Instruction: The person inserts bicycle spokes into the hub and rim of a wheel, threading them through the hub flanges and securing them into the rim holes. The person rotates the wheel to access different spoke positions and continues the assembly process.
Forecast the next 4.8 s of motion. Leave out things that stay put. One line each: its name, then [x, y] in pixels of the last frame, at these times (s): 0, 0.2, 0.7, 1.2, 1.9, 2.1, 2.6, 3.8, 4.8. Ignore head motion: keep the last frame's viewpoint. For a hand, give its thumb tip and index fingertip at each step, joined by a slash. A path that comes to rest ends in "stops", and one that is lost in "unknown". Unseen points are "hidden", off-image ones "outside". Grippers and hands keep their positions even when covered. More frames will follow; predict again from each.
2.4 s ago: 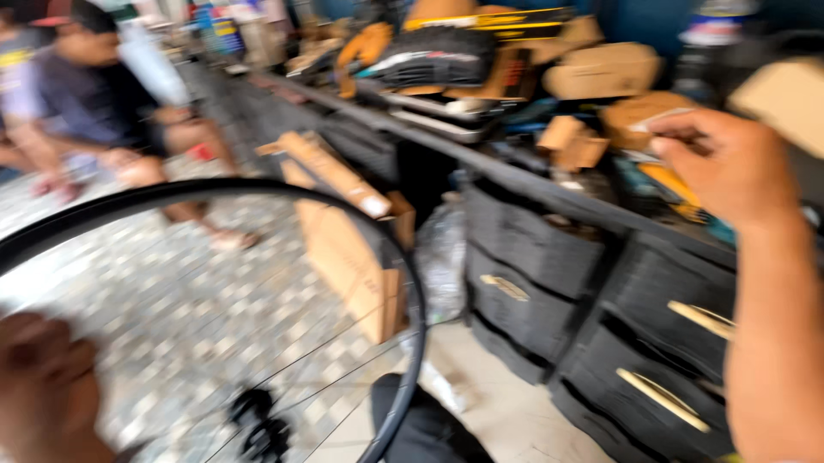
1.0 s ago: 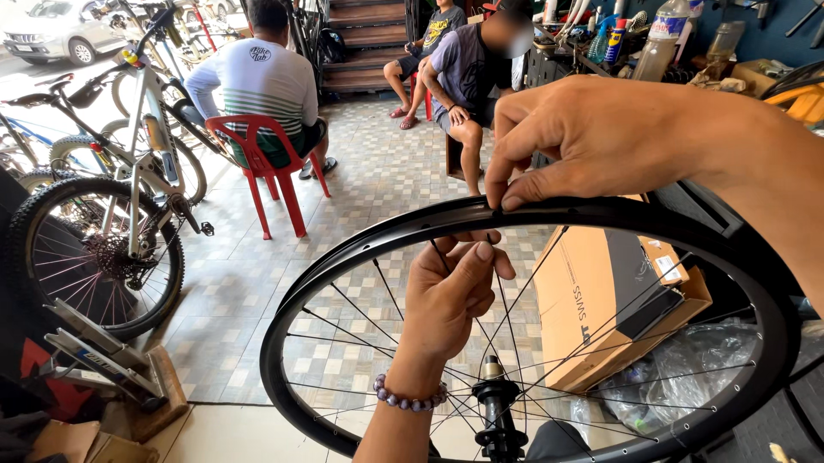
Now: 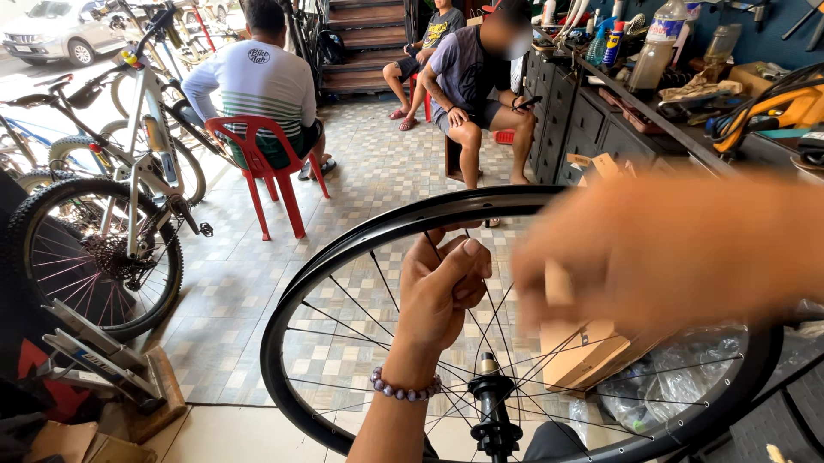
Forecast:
black spoked bicycle wheel: [509, 360] [501, 352] [505, 354] [505, 352] [504, 350] [505, 350] [507, 351] [516, 342] [507, 339]
small black spoke nipple: hidden hidden hidden hidden [662, 158] [659, 164] [620, 188] hidden hidden
left hand: [470, 242]/[473, 217] [463, 233]/[471, 223] [466, 231]/[472, 229] [467, 228]/[473, 228] [459, 229]/[465, 228] [457, 229]/[464, 228] [454, 231]/[461, 230] [452, 218]/[466, 215] [465, 204]/[473, 202]
right hand: [555, 321]/[558, 309] outside outside [664, 252]/[657, 234] [690, 161]/[664, 145] [682, 165]/[654, 146] [635, 198]/[627, 186] [510, 344]/[512, 322] [487, 319]/[494, 277]

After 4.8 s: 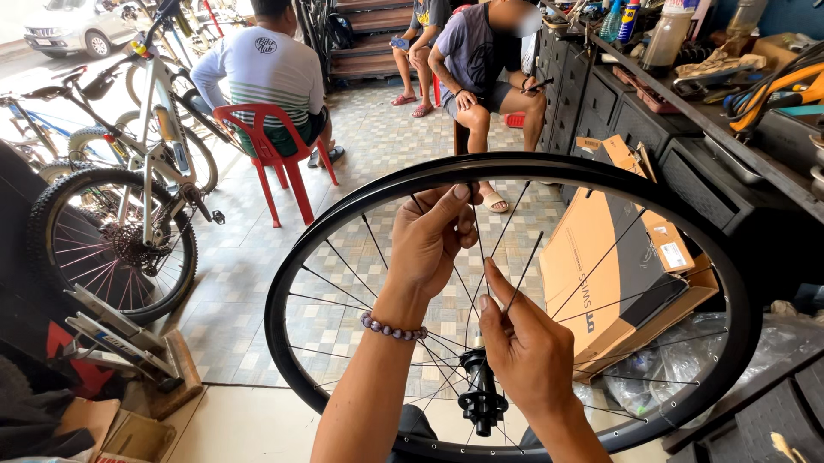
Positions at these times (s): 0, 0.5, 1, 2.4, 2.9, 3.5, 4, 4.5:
left hand: [461, 189]/[470, 187] [457, 188]/[467, 186] [460, 187]/[477, 186] [468, 185]/[471, 186] [461, 186]/[475, 191] [465, 186]/[466, 182] [462, 185]/[473, 186] [547, 241]/[489, 185]
right hand: [484, 304]/[491, 262] [477, 287]/[486, 272] [477, 288]/[486, 274] [480, 285]/[490, 273] [481, 285]/[491, 274] [480, 281]/[489, 270] [480, 282]/[490, 270] [499, 288]/[525, 267]

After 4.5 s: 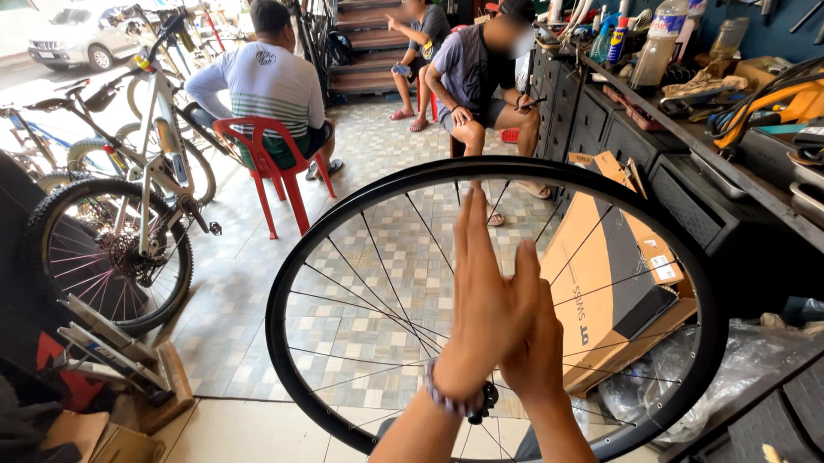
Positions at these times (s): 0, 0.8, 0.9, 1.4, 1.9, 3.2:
left hand: [533, 254]/[477, 201] [555, 196]/[552, 195] [554, 195]/[552, 195] [556, 196]/[556, 198] [567, 205]/[567, 201] [564, 205]/[575, 203]
right hand: [489, 300]/[514, 279] [526, 301]/[540, 263] [529, 301]/[540, 264] [529, 299]/[538, 264] [524, 294]/[537, 262] [522, 293]/[538, 258]

